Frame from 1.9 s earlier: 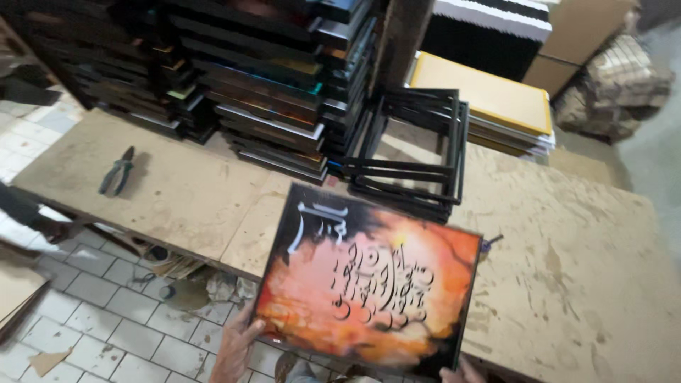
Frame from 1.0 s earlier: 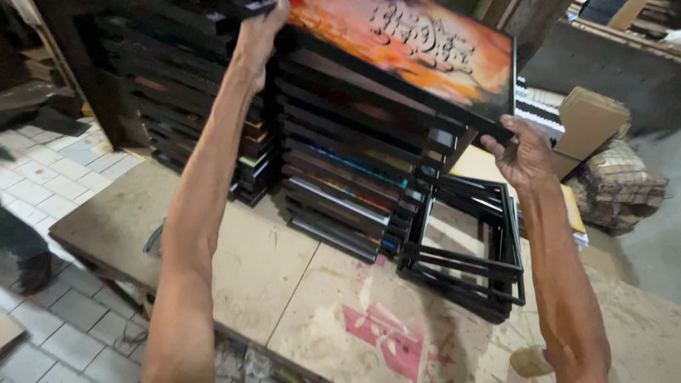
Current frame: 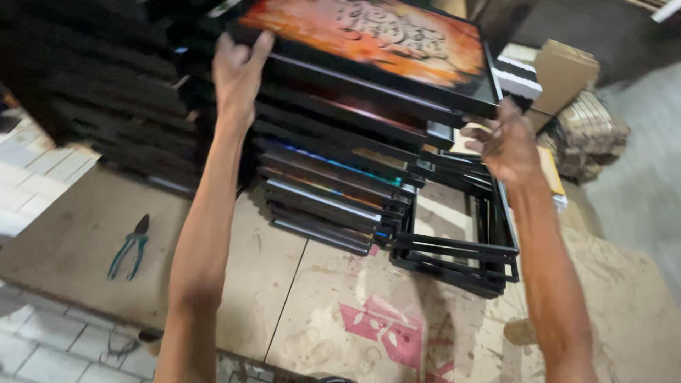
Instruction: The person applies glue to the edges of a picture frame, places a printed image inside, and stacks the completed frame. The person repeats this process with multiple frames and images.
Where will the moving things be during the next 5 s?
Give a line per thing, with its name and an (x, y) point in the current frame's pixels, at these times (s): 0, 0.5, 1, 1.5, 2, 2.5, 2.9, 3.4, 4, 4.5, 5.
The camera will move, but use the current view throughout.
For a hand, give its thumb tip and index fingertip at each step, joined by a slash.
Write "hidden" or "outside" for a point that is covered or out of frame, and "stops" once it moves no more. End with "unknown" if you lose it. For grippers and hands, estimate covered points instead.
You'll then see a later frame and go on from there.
left hand: (269, 37)/(252, 23) (253, 46)/(251, 77) (243, 31)/(233, 62) (246, 24)/(232, 54) (187, 142)/(209, 131) (390, 348)/(394, 340) outside outside outside outside outside
right hand: (499, 109)/(492, 111) (430, 151)/(445, 120) (498, 127)/(502, 110) (491, 92)/(487, 84) (492, 247)/(491, 237) outside outside (361, 345)/(358, 342) outside outside outside

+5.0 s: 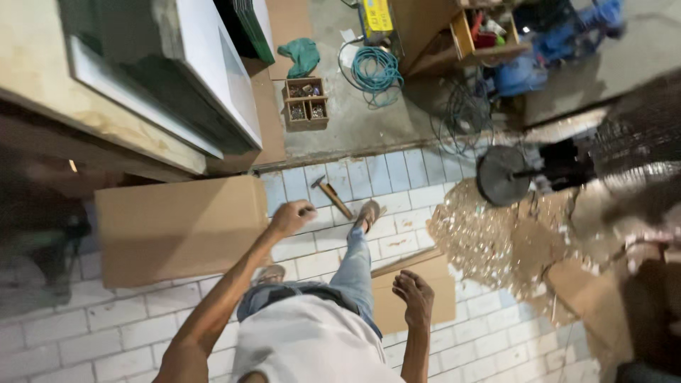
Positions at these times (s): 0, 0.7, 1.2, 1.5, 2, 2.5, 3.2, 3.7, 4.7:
stack of printed pictures: hidden outside outside outside (237, 2) (253, 7) (282, 24) (306, 38) (325, 170)
sunset beach resort print: hidden hidden hidden hidden hidden hidden (280, 20) (305, 34) (328, 167)
left hand: (316, 213)/(315, 209) (324, 163)/(329, 169) (297, 49)/(298, 52) (267, 15)/(275, 26) (233, 27)/(235, 46) (255, 29)/(253, 38) (269, 36)/(276, 49) (303, 61)/(316, 70) (374, 193)/(362, 195)
right hand: (406, 274)/(404, 270) outside outside outside outside outside (268, 3)/(279, 6) (295, 0)/(308, 3) (283, 129)/(285, 134)

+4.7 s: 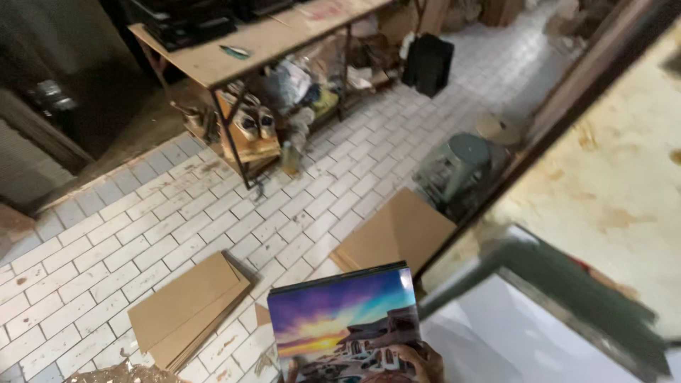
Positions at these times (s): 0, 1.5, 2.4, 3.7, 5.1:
stack of printed pictures: (346, 330) (360, 79) (380, 45) (381, 25) (375, 5)
sunset beach resort print: (346, 330) (359, 76) (380, 41) (381, 24) (375, 5)
left hand: (297, 330)/(302, 333) (339, 70)/(334, 82) (367, 45)/(358, 55) (380, 44)/(383, 53) (329, 76)/(329, 83)
right hand: (400, 330)/(395, 336) (389, 78)/(386, 81) (400, 46)/(397, 50) (413, 36)/(416, 37) outside

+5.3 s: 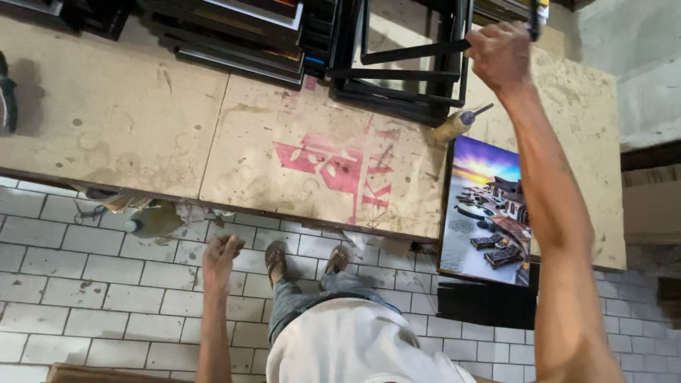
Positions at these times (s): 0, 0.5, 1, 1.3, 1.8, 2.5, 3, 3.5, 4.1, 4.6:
black picture frame: (447, 13) (523, 76) (329, 175) (329, 175) (334, 170) (351, 160) (354, 163) stops
glue bottle with purple nozzle: (453, 127) (453, 127) (453, 127) (463, 130) (476, 140) (350, 177) (325, 183) (317, 193) (323, 153) (326, 100)
left hand: (235, 236)/(237, 236) (290, 178)/(284, 161) (245, 203)/(231, 190) (253, 229)/(227, 230) (270, 215)/(245, 210) (284, 213)/(270, 197) (297, 212)/(274, 197) (294, 219)/(273, 200) (299, 225)/(279, 207) (299, 225)/(281, 205)
right hand: (465, 52)/(470, 45) (662, 167)/(649, 159) (432, 184)/(423, 181) (463, 131)/(436, 118) (475, 146)/(452, 134) (357, 196)/(361, 181) (333, 200)/(332, 195) (325, 211)/(327, 208) (326, 165)/(325, 162) (333, 113)/(335, 110)

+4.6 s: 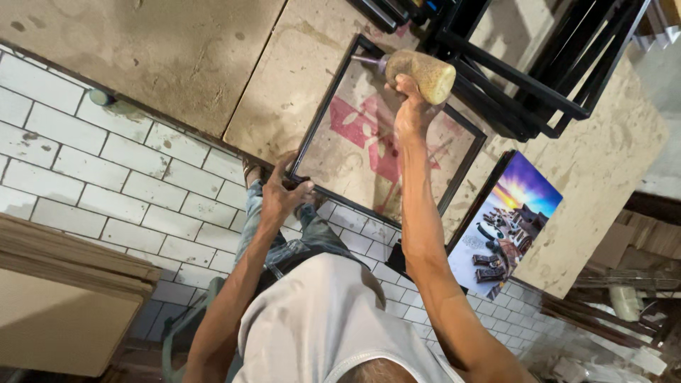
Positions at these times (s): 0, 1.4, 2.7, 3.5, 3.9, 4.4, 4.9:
sunset beach resort print: (503, 226) (503, 226) (503, 226) (503, 226) (503, 226) (503, 226) (487, 224)
black picture frame: (387, 136) (381, 147) (384, 164) (390, 154) (387, 146) stops
glue bottle with purple nozzle: (417, 74) (478, 152) (429, 210) (392, 190) (474, 199) (488, 188) (493, 183)
left hand: (311, 185)/(296, 153) (288, 180)/(266, 170) (300, 179)/(283, 177) (256, 164)/(280, 163) (252, 175)/(257, 179) (356, 206)/(355, 202) (425, 263)/(438, 261)
right hand: (401, 71)/(404, 67) (467, 148)/(493, 136) (411, 222)/(418, 209) (375, 201)/(381, 191) (496, 201)/(479, 181) (494, 196)/(464, 181) (480, 298)/(489, 291)

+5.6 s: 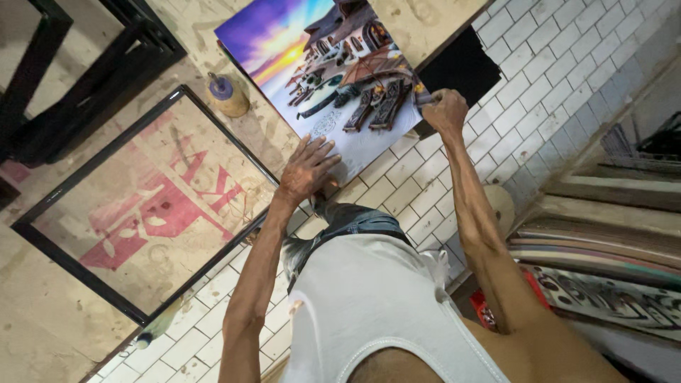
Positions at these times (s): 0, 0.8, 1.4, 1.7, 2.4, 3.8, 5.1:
sunset beach resort print: (325, 77) (394, 33) (202, 233) (160, 225) (159, 200) (184, 187) hidden
black picture frame: (154, 202) (154, 202) (154, 202) (154, 202) (156, 202) (183, 189) hidden
left hand: (332, 174)/(342, 154) (334, 171)/(315, 135) (124, 314)/(121, 297) (110, 303)/(95, 292) (115, 255)/(89, 246) (155, 268)/(166, 266) unknown
right hand: (429, 102)/(430, 94) (469, 88)/(466, 57) (294, 145)/(290, 133) (261, 168)/(256, 142) (241, 148)/(238, 116) (292, 167)/(286, 164) unknown

